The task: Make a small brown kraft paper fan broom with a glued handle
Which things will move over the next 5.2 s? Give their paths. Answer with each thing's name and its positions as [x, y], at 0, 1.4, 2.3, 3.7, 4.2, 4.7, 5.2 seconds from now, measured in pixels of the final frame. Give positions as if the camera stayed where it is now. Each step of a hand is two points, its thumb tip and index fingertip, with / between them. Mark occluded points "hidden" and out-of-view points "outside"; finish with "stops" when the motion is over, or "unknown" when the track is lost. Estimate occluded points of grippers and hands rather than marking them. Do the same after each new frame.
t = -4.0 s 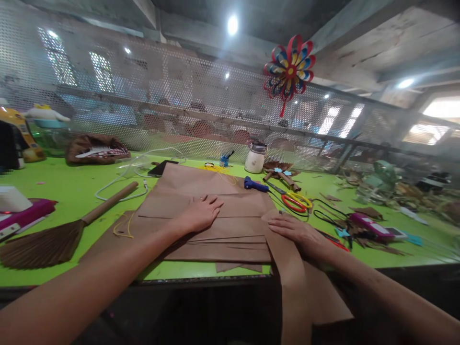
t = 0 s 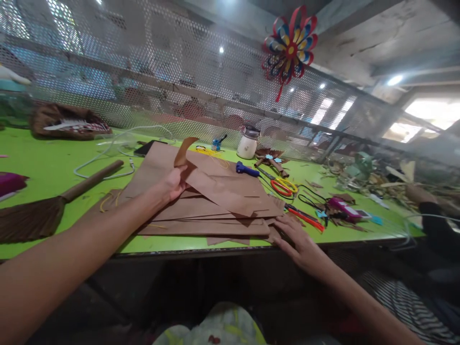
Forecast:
brown kraft paper strip: [210, 186] [209, 177] [208, 177] [205, 193] [207, 185] [212, 187] [197, 199]
left hand: [187, 167]/[192, 163] [180, 158]/[193, 161] unknown
right hand: [277, 240]/[272, 223] [226, 190]/[226, 191] [236, 169]/[230, 169] [218, 175]/[218, 166] [227, 167]/[233, 153] [227, 164]/[222, 164] [211, 196]/[192, 185]

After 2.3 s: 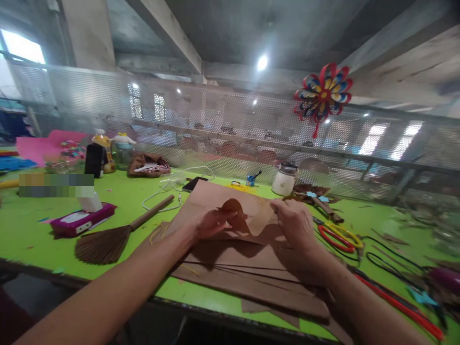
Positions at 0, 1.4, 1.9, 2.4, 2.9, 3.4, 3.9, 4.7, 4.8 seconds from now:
brown kraft paper strip: [248, 215] [244, 234] [247, 225] [252, 228] [237, 241] [234, 243] [232, 245] [245, 237] [246, 236]
right hand: [279, 209]/[271, 209] [259, 214]/[259, 204] [268, 207]/[275, 191] [268, 204]/[263, 203] [251, 239]/[233, 224] [243, 255]/[231, 226] [245, 252]/[230, 234] [253, 221]/[254, 228] [255, 219]/[258, 227]

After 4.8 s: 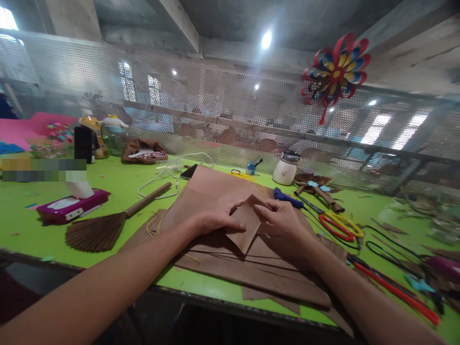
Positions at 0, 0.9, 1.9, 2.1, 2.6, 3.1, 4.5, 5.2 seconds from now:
brown kraft paper strip: [246, 225] [252, 212] [258, 215] [259, 213] [261, 217] [259, 214] [259, 209] [255, 201]
left hand: [250, 230]/[257, 209] [249, 214]/[244, 214] [251, 224]/[251, 222] [251, 225]/[252, 222] [254, 228]/[254, 224] [251, 225]/[252, 221] [251, 212]/[249, 215] [247, 211]/[245, 209]
right hand: [256, 208]/[258, 216] [266, 201]/[267, 210] [271, 193]/[277, 209] [273, 194]/[279, 208] [272, 196]/[272, 206] [274, 199]/[278, 211] [277, 196]/[273, 205] [273, 199]/[271, 208]

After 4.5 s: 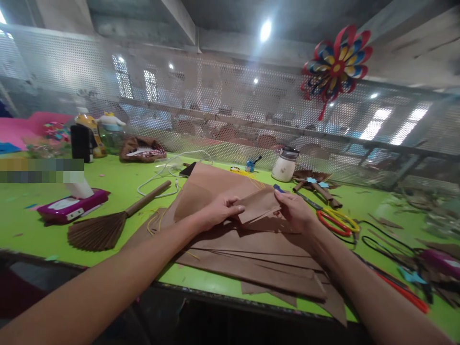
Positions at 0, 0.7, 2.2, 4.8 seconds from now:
right hand: [275, 193]/[272, 202] [271, 197]/[269, 205] [270, 197]/[265, 198] [258, 205]/[254, 199]

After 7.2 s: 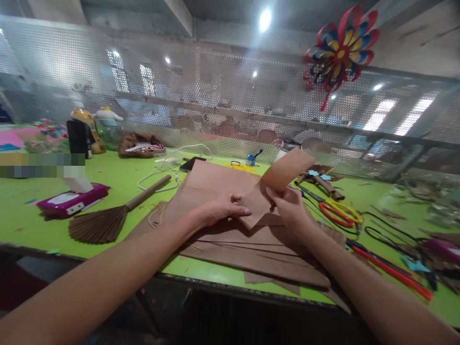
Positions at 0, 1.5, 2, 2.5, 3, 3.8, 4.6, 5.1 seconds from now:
brown kraft paper strip: [266, 192] [257, 183] [259, 172] [250, 174] [252, 169] [249, 178] [253, 182] [257, 186]
left hand: [255, 213]/[254, 208] [249, 194]/[253, 208] [248, 190]/[252, 208] [246, 190]/[249, 202] [248, 189]/[251, 201] [248, 196]/[249, 193] [249, 199]/[245, 194] [253, 203]/[248, 204]
right hand: [265, 188]/[270, 197] [264, 183]/[259, 188] [244, 206]/[244, 215] [245, 207]/[250, 218] [244, 208]/[245, 214] [251, 210]/[253, 212] [334, 160]/[337, 170] [358, 197]/[361, 205]

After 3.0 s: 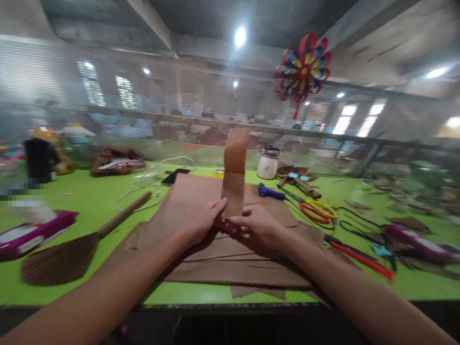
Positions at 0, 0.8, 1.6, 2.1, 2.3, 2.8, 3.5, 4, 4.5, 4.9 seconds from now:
brown kraft paper strip: [234, 180] [232, 189] [237, 193] [241, 196] [239, 196] [239, 198] [232, 199] [236, 209] stops
red and black utility knife: [362, 258] [362, 258] [362, 258] [362, 258] [362, 258] [362, 258] [362, 258] [363, 251] [365, 226] [285, 228]
left hand: [231, 200]/[236, 212] [233, 207]/[233, 203] [234, 210]/[230, 205] [237, 214]/[233, 215] [236, 215]/[232, 216] [236, 214]/[229, 217] [230, 210]/[224, 208] [235, 213]/[231, 213] [234, 214]/[226, 216] [232, 211]/[227, 213]
right hand: [229, 220]/[231, 226] [236, 221]/[238, 223] [308, 164]/[311, 173] [333, 196]/[336, 203] [321, 201]/[321, 206] [322, 197]/[322, 204] [301, 197]/[301, 202] [339, 236]/[345, 238] [379, 244]/[369, 232] [295, 236]/[287, 229]

